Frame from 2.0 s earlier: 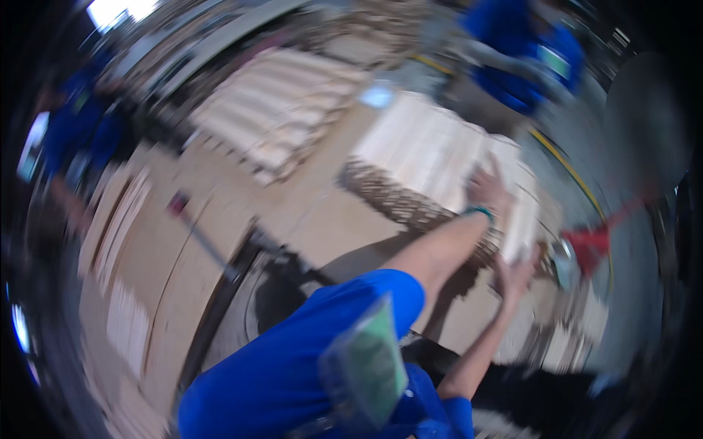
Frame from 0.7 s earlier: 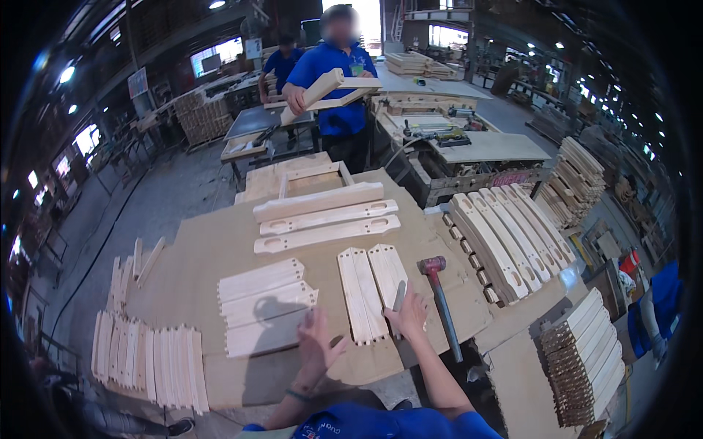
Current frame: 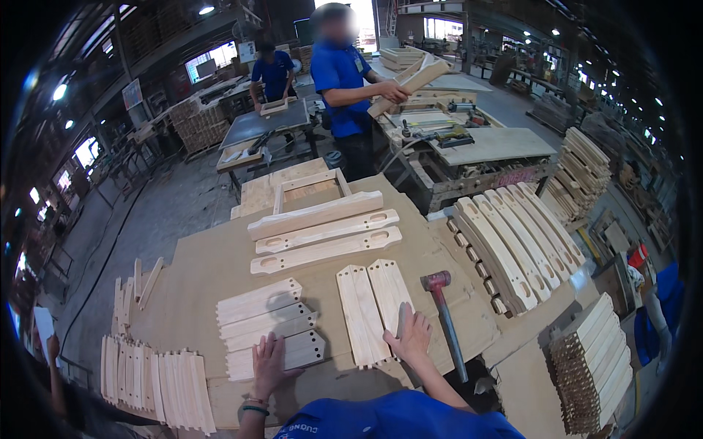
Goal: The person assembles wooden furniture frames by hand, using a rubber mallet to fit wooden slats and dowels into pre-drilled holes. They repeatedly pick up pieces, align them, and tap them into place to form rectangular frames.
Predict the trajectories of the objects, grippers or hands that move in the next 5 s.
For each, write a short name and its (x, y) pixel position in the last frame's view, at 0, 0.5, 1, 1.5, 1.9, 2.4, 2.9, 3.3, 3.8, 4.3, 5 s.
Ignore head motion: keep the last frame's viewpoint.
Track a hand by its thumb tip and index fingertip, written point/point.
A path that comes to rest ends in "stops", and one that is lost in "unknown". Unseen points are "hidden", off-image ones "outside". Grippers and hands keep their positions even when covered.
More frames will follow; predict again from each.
red-headed rubber mallet: (440, 301) (440, 301) (445, 291) (445, 284) (449, 289) (452, 288) (443, 291) (445, 292) (444, 290) (296, 155) (272, 225)
curved wooden slat with dowel ends: (204, 393) (204, 393) (204, 393) (204, 393) (207, 368) (214, 299) (251, 256) (261, 256) (252, 256) (272, 251) (278, 255)
left hand: (303, 372)/(280, 338) (298, 373)/(276, 338) (302, 366)/(282, 333) (237, 369)/(219, 358) (214, 388)/(203, 382) (223, 303)/(226, 292) (261, 254)/(260, 250) (276, 255)/(272, 255) (275, 258)/(268, 257) (290, 260)/(268, 244) (294, 264)/(273, 245)
right hand: (389, 334)/(409, 304) (412, 317)/(433, 293) (444, 304)/(453, 293) (445, 297)/(453, 286) (445, 300)/(455, 290) (447, 301)/(459, 291) (440, 303)/(451, 293) (442, 304)/(451, 294) (443, 302)/(449, 290) (299, 187)/(301, 189) (276, 242)/(290, 245)

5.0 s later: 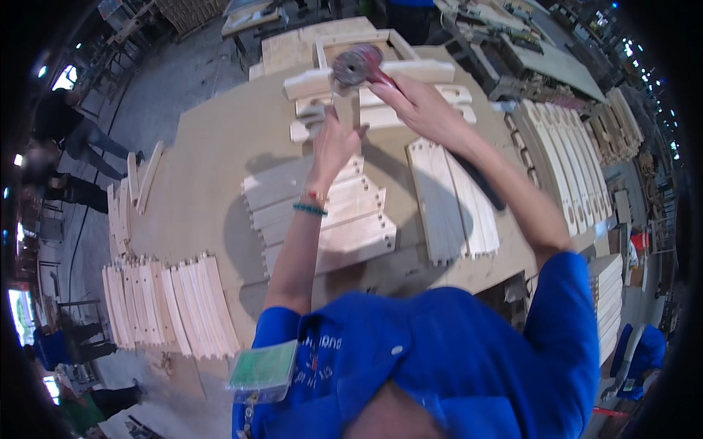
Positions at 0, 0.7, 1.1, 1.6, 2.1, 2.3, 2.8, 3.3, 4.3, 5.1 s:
red-headed rubber mallet: (371, 72) (405, 138) (487, 186) (501, 223) (476, 221) (472, 220) (463, 221) (439, 91) (404, 53) (557, 143)
curved wooden slat with dowel ends: (347, 115) (368, 156) (302, 117) (316, 132) (309, 146) (300, 148) (304, 150) (348, 130) (359, 131) outside
short wooden side piece with angled end: (286, 170) (304, 156) (219, 110) (243, 121) (227, 144) (214, 149) (217, 146) (264, 114) (285, 100) (286, 49)
short wooden side piece with angled end: (288, 188) (288, 188) (288, 188) (288, 188) (288, 188) (288, 188) (288, 188) (288, 188) (299, 178) (452, 51)
left hand: (369, 128)/(338, 102) (298, 168)/(295, 155) (221, 143)/(220, 135) (231, 147)/(228, 132) (226, 162)/(223, 146) (221, 168)/(218, 153) (224, 161)/(224, 142) (251, 131)/(255, 106) (267, 111)/(274, 91) (303, 17)/(299, 15)
right hand: (383, 96)/(392, 103) (416, 139)/(408, 161) (488, 190)/(481, 206) (497, 229)/(492, 237) (474, 234)/(473, 244) (469, 233)/(468, 243) (464, 234)/(458, 237) (461, 94)/(459, 125) (405, 46)/(428, 72) (565, 154)/(548, 170)

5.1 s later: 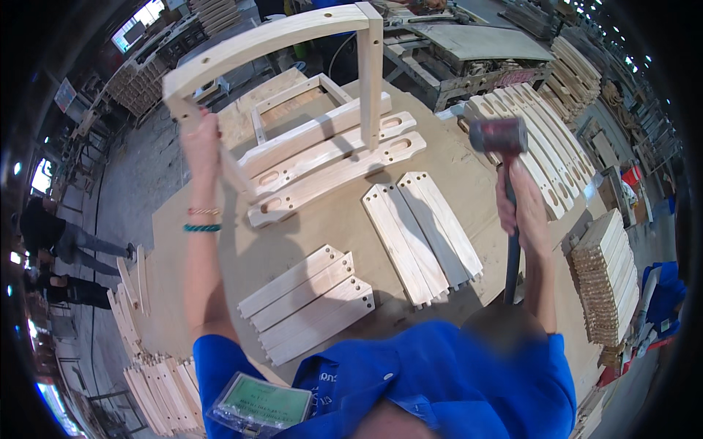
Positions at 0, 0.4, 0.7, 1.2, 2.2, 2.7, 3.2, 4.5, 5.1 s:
red-headed rubber mallet: (504, 154) (530, 193) (517, 139) (423, 31) (226, 87) (386, 117) (482, 158) (477, 232) (472, 242)
curved wooden slat with dowel ends: (269, 37) (324, 41) (332, 46) (325, 46) (350, 67) (321, 67) (291, 34) hidden hidden
short wooden side piece with angled end: (214, 145) (263, 108) (263, 109) (267, 111) (270, 131) (265, 135) (250, 111) hidden hidden
short wooden side piece with angled end: (371, 86) (392, 84) (397, 89) (391, 86) (400, 94) (391, 88) (370, 72) hidden hidden
long curved wooden rail with oval slots: (327, 150) (327, 150) (327, 150) (327, 150) (327, 150) (327, 150) (322, 141) (295, 142) (295, 142)
curved wooden slat with dowel ends: (232, 382) (232, 382) (232, 382) (232, 382) (232, 382) (232, 382) hidden (227, 379) (227, 274)
left hand: (213, 113)/(210, 111) (270, 90)/(266, 90) (275, 93)/(269, 91) (277, 94)/(267, 93) (280, 126)/(270, 119) (274, 126)/(269, 123) (265, 115)/(266, 121) (242, 378)/(226, 380) (260, 263)/(242, 259)
right hand: (517, 164)/(502, 187) (540, 199)/(525, 219) (529, 148)/(518, 169) (426, 35)/(436, 55) (239, 98)/(256, 89) unknown

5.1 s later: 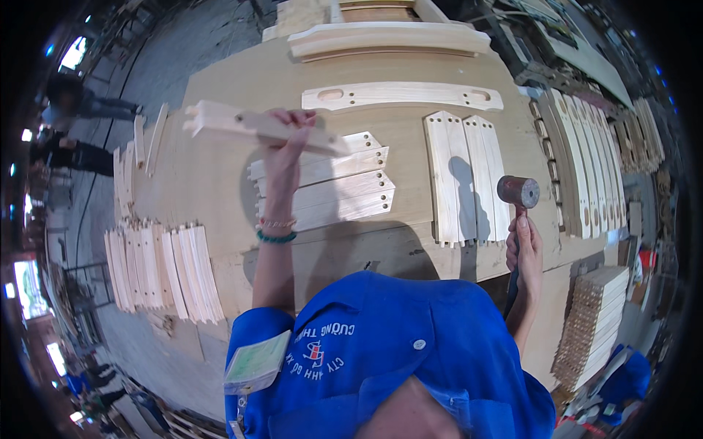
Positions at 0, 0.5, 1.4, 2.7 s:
red-headed rubber mallet: (520, 204) (524, 224) (419, 28) (398, 114)
curved wooden slat with dowel ends: (267, 128) (341, 100) (376, 96) (374, 147)
left hand: (307, 130)/(289, 120) (348, 111)/(338, 103) (391, 117)/(374, 95) (318, 158)/(310, 136)
right hand: (525, 218)/(512, 231) (527, 234)/(513, 243) (457, 49)/(458, 39) (411, 120)/(404, 150)

